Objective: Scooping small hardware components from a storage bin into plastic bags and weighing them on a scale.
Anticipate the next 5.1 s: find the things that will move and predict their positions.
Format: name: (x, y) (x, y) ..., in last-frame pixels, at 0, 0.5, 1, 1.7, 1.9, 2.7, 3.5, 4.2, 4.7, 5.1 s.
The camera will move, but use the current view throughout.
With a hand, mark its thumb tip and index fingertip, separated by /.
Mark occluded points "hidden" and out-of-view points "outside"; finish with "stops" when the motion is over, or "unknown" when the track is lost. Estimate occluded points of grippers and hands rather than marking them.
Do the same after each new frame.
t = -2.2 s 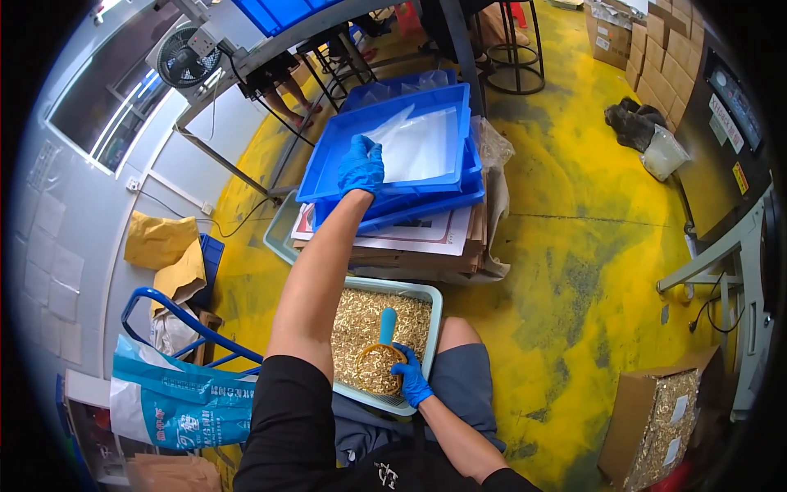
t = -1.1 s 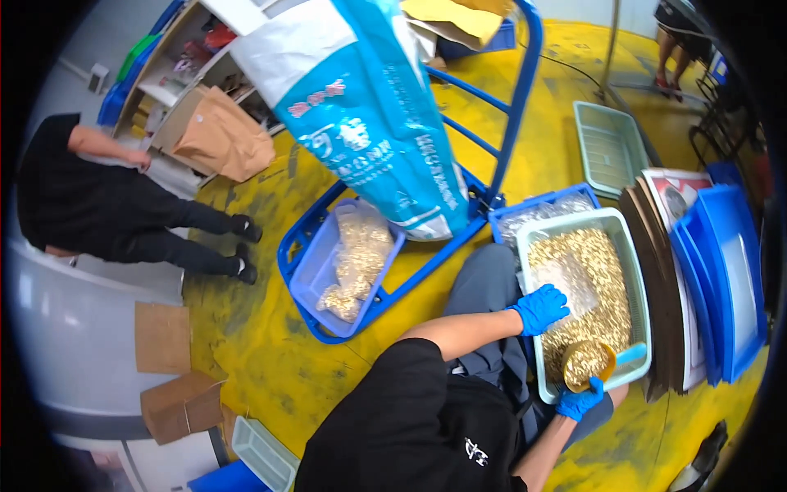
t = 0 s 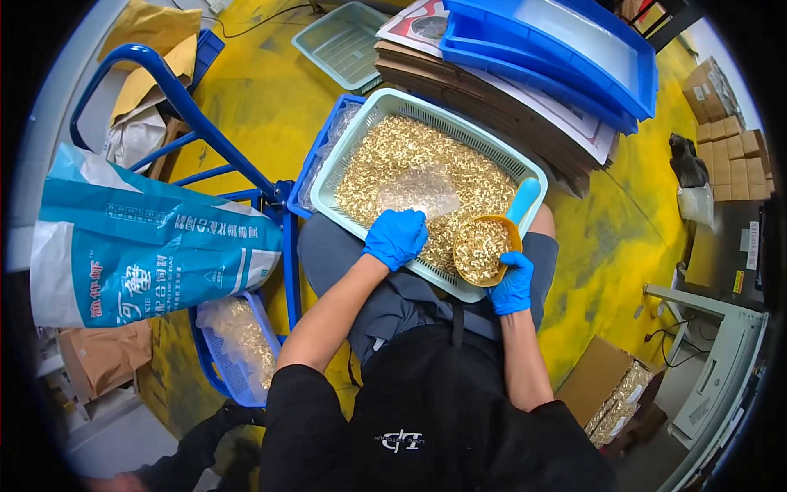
yellow scoop with light blue handle: (487, 248) (505, 241) (492, 261) (486, 264) (483, 265) (455, 252) (488, 227) (492, 198) (467, 266) (475, 270)
small clear plastic bag: (418, 196) (443, 213) (458, 212) (425, 158) (434, 184) hidden hidden hidden (374, 177) (397, 190)
left hand: (423, 228)/(420, 222) (418, 251)/(423, 242) (436, 241)/(432, 232) (422, 205)/(427, 202) (447, 219)/(432, 219) (422, 216)/(421, 219) (397, 203)/(400, 192) (391, 212)/(396, 215) (375, 211)/(373, 212) (406, 218)/(403, 218)
right hand: (506, 257)/(495, 235) (520, 249)/(509, 225) (512, 267)/(501, 243) (507, 272)/(491, 245) (504, 273)/(488, 248) (474, 250)/(469, 228) (480, 240)/(473, 247) (483, 240)/(471, 248) (488, 270)/(483, 254) (498, 277)/(487, 246)

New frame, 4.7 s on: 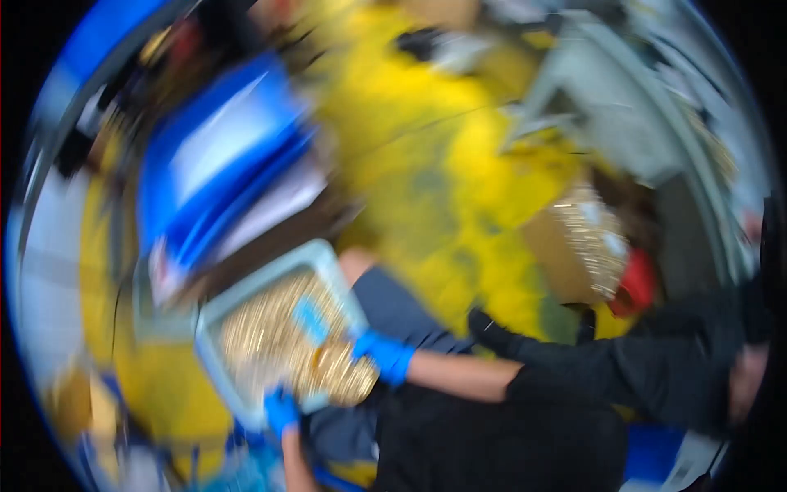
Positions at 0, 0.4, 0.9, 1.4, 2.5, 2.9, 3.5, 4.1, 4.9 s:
yellow scoop with light blue handle: (341, 369) (349, 363) (329, 380) (336, 378) (323, 361) (319, 370) (314, 372) (319, 358) (305, 345)
small clear plastic bag: (261, 375) (275, 370) (283, 365) (280, 357) (263, 360) (265, 360) (250, 371) (266, 365) (254, 355)
left hand: (287, 390)/(288, 391) (298, 376)/(298, 377) (308, 371)/(305, 369) (315, 358)/(310, 358) (294, 365)/(297, 363) (291, 367)/(298, 367) (282, 379)/(283, 379) (296, 379)/(295, 387) (281, 364)/(284, 376)
right hand: (353, 354)/(341, 349) (359, 352)/(339, 340) (336, 367)/(318, 356) (340, 365)/(326, 364) (329, 354)/(316, 344) (324, 365)/(310, 353) (319, 369)/(302, 354) (318, 347)/(312, 339) (272, 342)/(290, 330)

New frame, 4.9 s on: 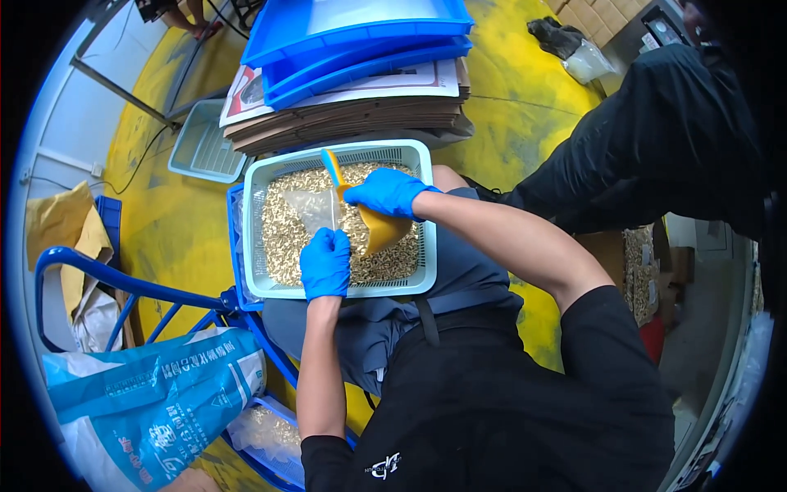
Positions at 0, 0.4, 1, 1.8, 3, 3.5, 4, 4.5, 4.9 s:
yellow scoop with light blue handle: (378, 224) (367, 213) (341, 206) (324, 212) (302, 206) (292, 199) (284, 218) (278, 191) (384, 203)
small clear plastic bag: (315, 210) (306, 211) (294, 214) (293, 217) (291, 221) (288, 222) (304, 237) (304, 228) (309, 225)
left hand: (340, 232)/(334, 247) (328, 227)/(329, 242) (313, 222)/(317, 234) (306, 223)/(313, 234) (307, 222)/(313, 232) (300, 223)/(306, 234) (295, 221)/(303, 221) (294, 233)/(300, 238) (293, 238)/(298, 246)
right hand: (348, 203)/(367, 203) (330, 194)/(350, 192) (300, 194)/(323, 185) (289, 199)/(310, 186) (308, 203)/(313, 169) (308, 218)/(293, 170) (310, 230)/(278, 193) (301, 205)/(280, 168) (391, 183)/(395, 169)

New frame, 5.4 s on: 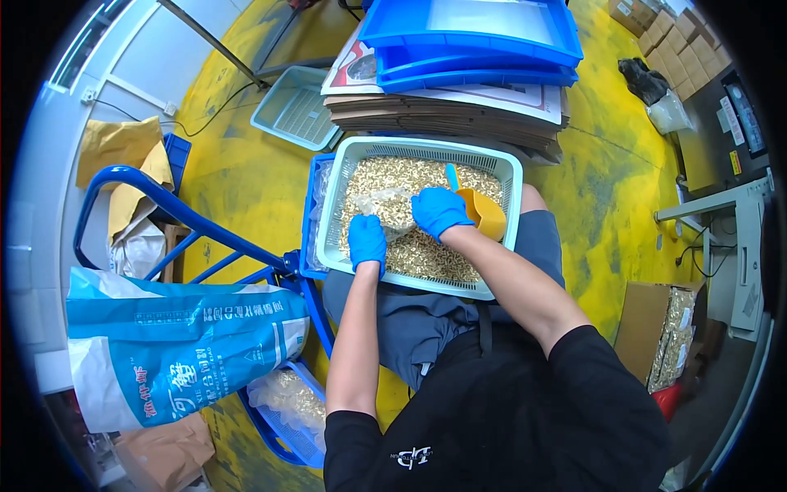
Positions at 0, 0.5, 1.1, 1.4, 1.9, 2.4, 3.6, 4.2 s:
small clear plastic bag: (390, 209) (385, 215) (404, 220) (403, 221) (404, 223) (409, 210) (315, 311) (283, 446)
left hand: (372, 215)/(372, 226) (346, 224)/(349, 236) (385, 214)/(361, 215) (383, 205)/(371, 218) (374, 207)/(368, 224) (437, 206)/(418, 225) (309, 316)/(312, 313) (277, 451)/(282, 454)
right hand: (412, 203)/(422, 209) (410, 200)/(415, 213) (421, 202)/(429, 214) (424, 226)/(436, 233) (429, 222)/(435, 242) (424, 223)/(436, 239) (515, 188)/(512, 200) (522, 169)/(525, 173)

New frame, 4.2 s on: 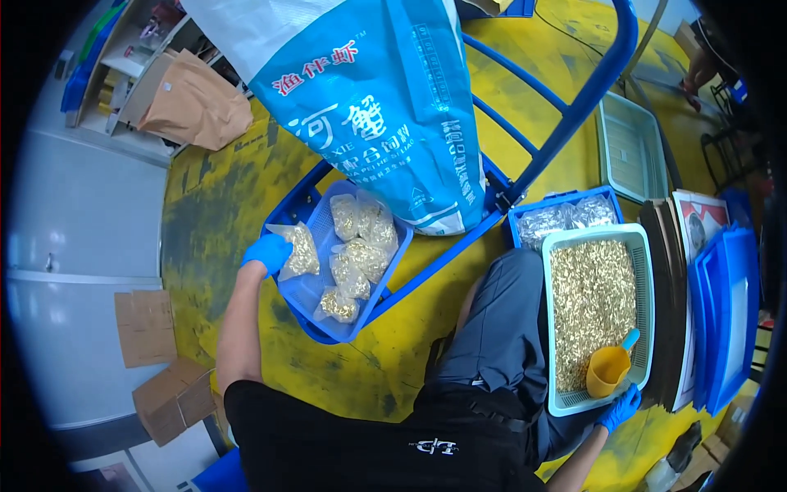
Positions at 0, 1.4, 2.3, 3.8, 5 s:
yellow scoop with light blue handle: (607, 369) (607, 369) (586, 356) (617, 328) (598, 335)
small clear plastic bag: (296, 250) (334, 260) hidden hidden hidden
left hand: (289, 248)/(284, 251) (330, 238)/(327, 249) (580, 305)/(582, 291) (624, 314)/(614, 317) (589, 316)/(590, 299)
right hand: (635, 387)/(630, 388) (642, 376)/(639, 377) (597, 357)/(607, 356) (608, 326)/(623, 333) (587, 333)/(606, 342)

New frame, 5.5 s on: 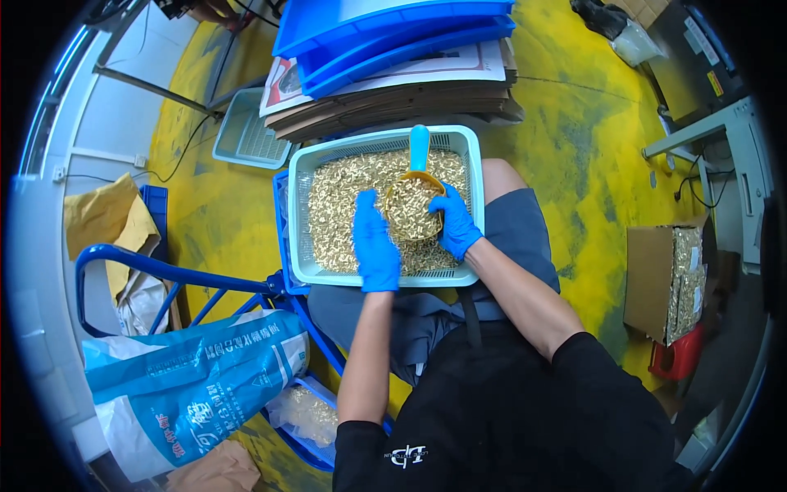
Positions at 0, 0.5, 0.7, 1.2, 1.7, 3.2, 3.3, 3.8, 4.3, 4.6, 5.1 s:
yellow scoop with light blue handle: (414, 205) (419, 206) (419, 201) (410, 217) (411, 223) (417, 237) (412, 241) (423, 237) (435, 255) (419, 254) (420, 246)
small clear plastic bag: hidden hidden hidden outside outside (340, 220) (336, 202) (344, 219) (353, 228) (356, 223) (347, 222)
left hand: (382, 210)/(374, 192) (356, 235)/(341, 222) (317, 193)/(302, 178) (410, 8)/outside (416, 2)/(401, 4) (342, 268)/(328, 245) (337, 267)/(330, 265) (356, 249)/(353, 238) (376, 251)/(371, 249) (381, 251)/(378, 249) (380, 238)/(377, 235)
right hand: (428, 203)/(426, 182) (437, 210)/(426, 193) (435, 202)/(426, 177) (421, 217)/(418, 192) (422, 219)/(418, 197) (436, 228)/(425, 218) (423, 224)/(419, 228) (442, 226)/(441, 226) (448, 235)/(438, 225) (436, 241)/(426, 227) (434, 223)/(422, 218)

